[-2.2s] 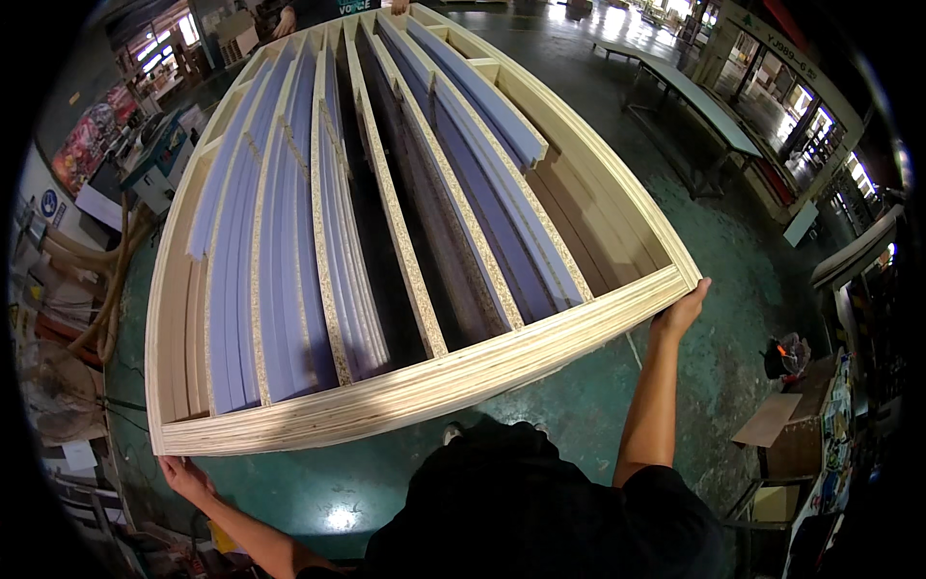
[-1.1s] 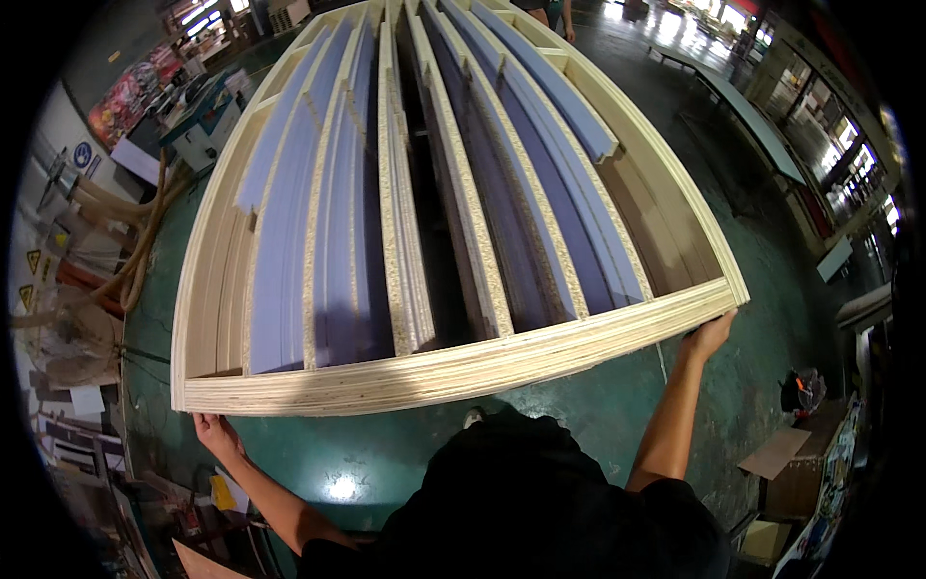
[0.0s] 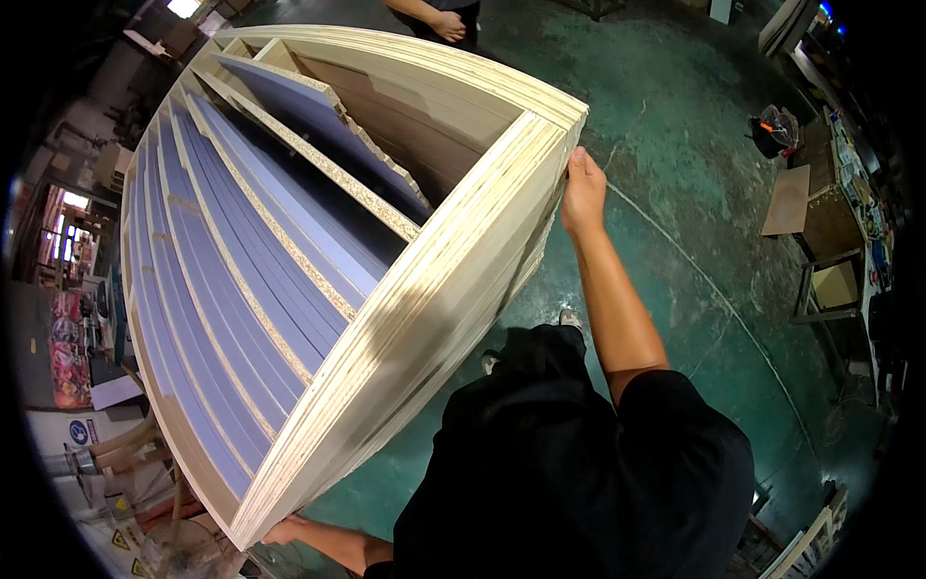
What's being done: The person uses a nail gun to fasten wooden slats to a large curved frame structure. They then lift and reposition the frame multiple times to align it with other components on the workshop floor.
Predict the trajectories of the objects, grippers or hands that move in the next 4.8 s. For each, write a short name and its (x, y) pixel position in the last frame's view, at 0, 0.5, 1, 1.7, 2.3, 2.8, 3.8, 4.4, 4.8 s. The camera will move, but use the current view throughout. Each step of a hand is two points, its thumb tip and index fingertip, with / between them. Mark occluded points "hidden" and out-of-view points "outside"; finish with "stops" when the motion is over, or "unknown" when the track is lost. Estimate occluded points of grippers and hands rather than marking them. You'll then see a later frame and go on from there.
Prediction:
wooden frame with purple slats: (246, 239) (256, 229) (337, 223) (337, 223) (337, 223) hidden hidden hidden hidden
left hand: (252, 532)/(252, 516) (250, 515)/(248, 506) (344, 454)/(342, 448) (624, 304)/(619, 307) (758, 265)/(751, 266) (755, 275)/(751, 279) (844, 365)/(841, 361) unknown
right hand: (578, 151)/(556, 149) (581, 156)/(558, 158) (586, 273)/(581, 263) (717, 431)/(711, 434) (731, 403)/(728, 405) (779, 384)/(775, 384) (819, 457)/(816, 455) (828, 491)/(827, 489) unknown

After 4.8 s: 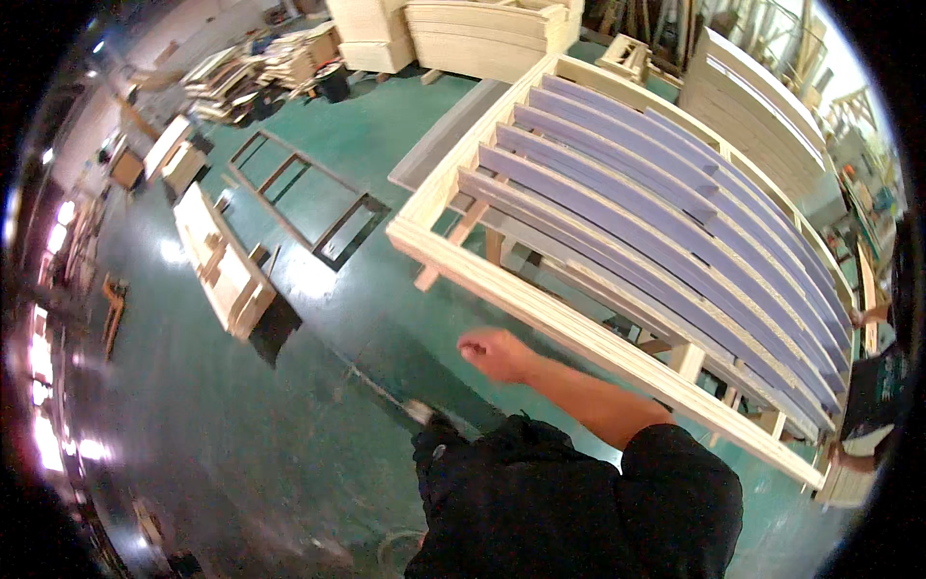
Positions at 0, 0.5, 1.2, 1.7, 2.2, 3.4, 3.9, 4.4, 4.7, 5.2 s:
wooden frame with purple slats: (673, 217) (673, 217) (673, 217) (673, 247) (673, 241) (675, 248) (679, 276) stops
left hand: (430, 504)/(434, 506) (274, 262)/(273, 260) (493, 105)/(515, 91) (538, 98)/(550, 99) (538, 95)/(551, 95) (539, 97)/(552, 99) (475, 166)/(491, 166) (443, 225)/(454, 222) (440, 223)/(449, 219) (485, 299)/(506, 275)
right hand: (471, 357)/(469, 351) (424, 232)/(456, 224) (427, 224)/(451, 229) (427, 227)/(442, 232) (427, 227)/(442, 235) (429, 227)/(447, 232) (405, 200)/(417, 197) (300, 163)/(305, 153) (353, 141)/(363, 131) (582, 337)/(593, 324)

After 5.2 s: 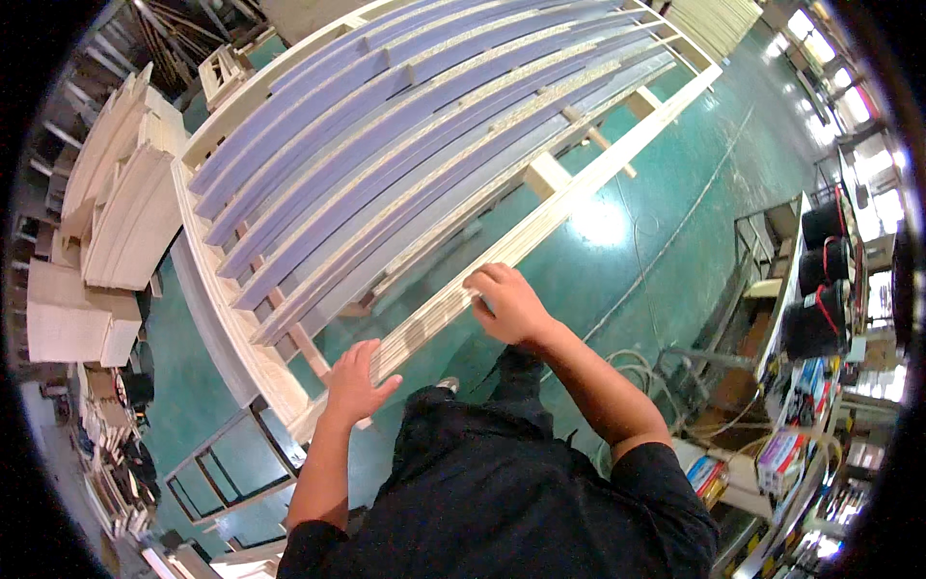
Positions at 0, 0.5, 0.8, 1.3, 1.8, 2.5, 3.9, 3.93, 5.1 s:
wooden frame with purple slats: (434, 145) (434, 145) (434, 145) (434, 145) (434, 145) (434, 145) (434, 145) (434, 145) (243, 137)
left hand: (393, 377)/(373, 343) (426, 344)/(400, 321) (431, 347)/(408, 326) (431, 351)/(408, 330) (434, 343)/(409, 320) (344, 398)/(337, 380) (213, 373)/(214, 364) (213, 370)/(214, 362) (180, 203)/(183, 175)
right hand: (477, 299)/(468, 281) (538, 190)/(536, 175) (543, 188)/(537, 171) (546, 189)/(540, 174) (550, 176)/(554, 165) (498, 448)/(506, 454) (52, 394)/(46, 389) (51, 390)/(45, 386) (244, 370)/(261, 353)

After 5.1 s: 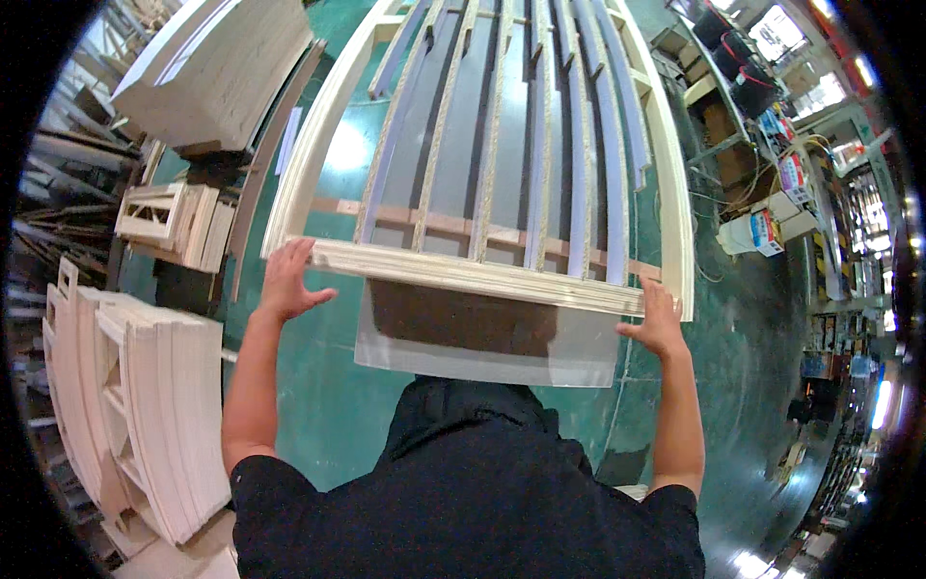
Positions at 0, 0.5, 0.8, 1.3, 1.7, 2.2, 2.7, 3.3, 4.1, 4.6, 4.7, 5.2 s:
wooden frame with purple slats: (503, 101) (512, 85) (513, 84) (514, 80) (536, 67) (675, 94) (726, 103) (725, 58) outside outside outside outside
left hand: (328, 288)/(314, 245) (324, 278)/(318, 243) (326, 278)/(323, 248) (324, 276)/(322, 247) (324, 260)/(319, 228) (475, 258)/(469, 224) (587, 228)/(583, 198) (639, 136)/(635, 114) (620, 14)/(616, 2) outside outside outside
right hand: (622, 325)/(641, 279) (619, 317)/(631, 290) (618, 321)/(632, 298) (621, 320)/(634, 299) (657, 315)/(670, 290) (731, 297)/(741, 276) (761, 276)/(769, 258) (771, 210)/(776, 196) (740, 94)/(747, 85) (717, 38)/(723, 34) (712, 30)/(719, 27) outside

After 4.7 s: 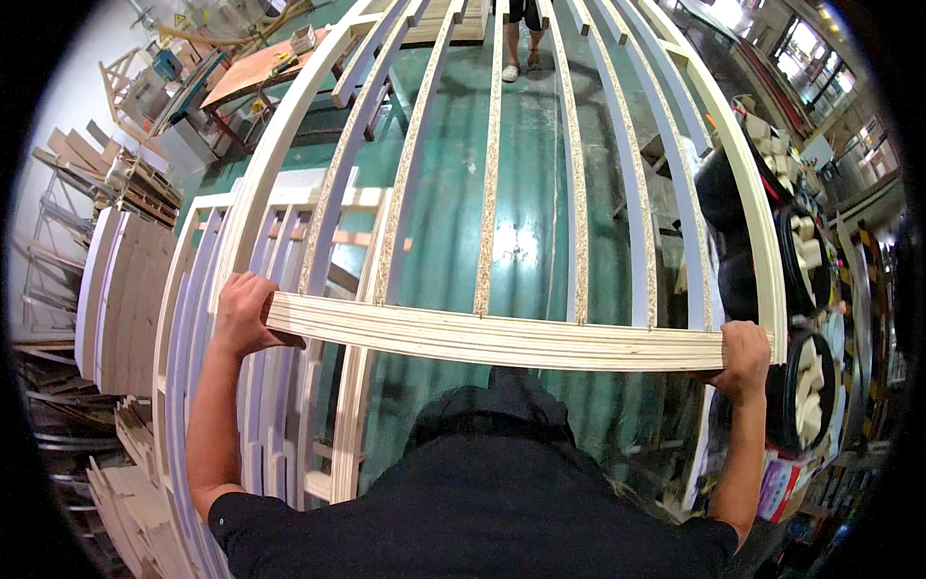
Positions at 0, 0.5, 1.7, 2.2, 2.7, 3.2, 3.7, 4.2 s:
wooden frame with purple slats: (496, 98) outside outside outside outside outside outside outside
left hand: (306, 339)/(270, 298) (357, 122)/(323, 95) outside outside outside outside outside outside
right hand: (691, 359)/(728, 333) (690, 150)/(713, 130) outside outside outside outside outside outside

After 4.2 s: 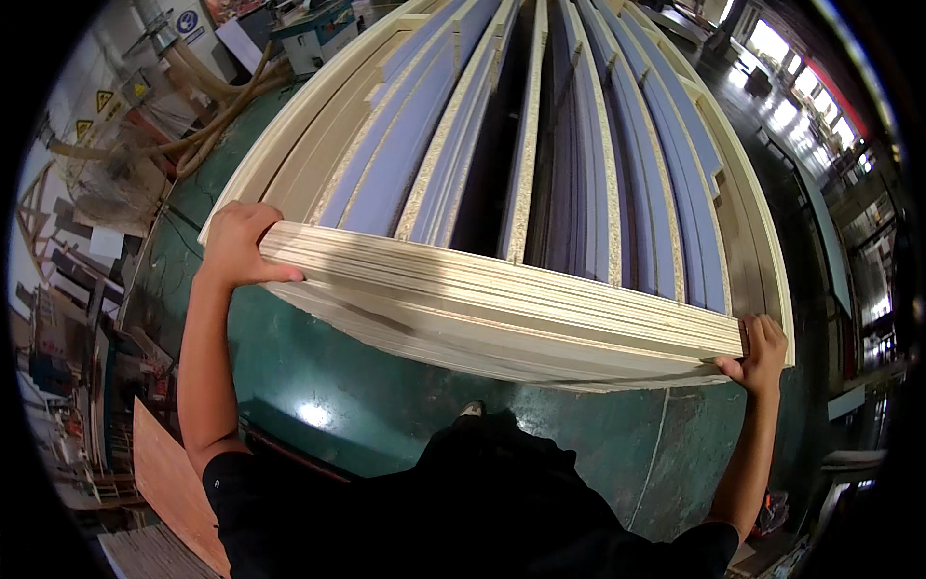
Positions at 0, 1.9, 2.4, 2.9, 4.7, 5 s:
wooden frame with purple slats: (532, 109) (519, 113) (509, 103) (517, 117) (575, 91) (575, 91)
left hand: (300, 277)/(271, 229) (196, 240)/(206, 232) (211, 262)/(225, 250) (209, 261)/(225, 250) (571, 475)/(563, 478) (631, 505)/(617, 496)
right hand: (712, 360)/(747, 320) (728, 360)/(722, 345) (702, 365)/(703, 356) (701, 367)/(696, 364) (585, 496)/(577, 501) (615, 515)/(601, 523)

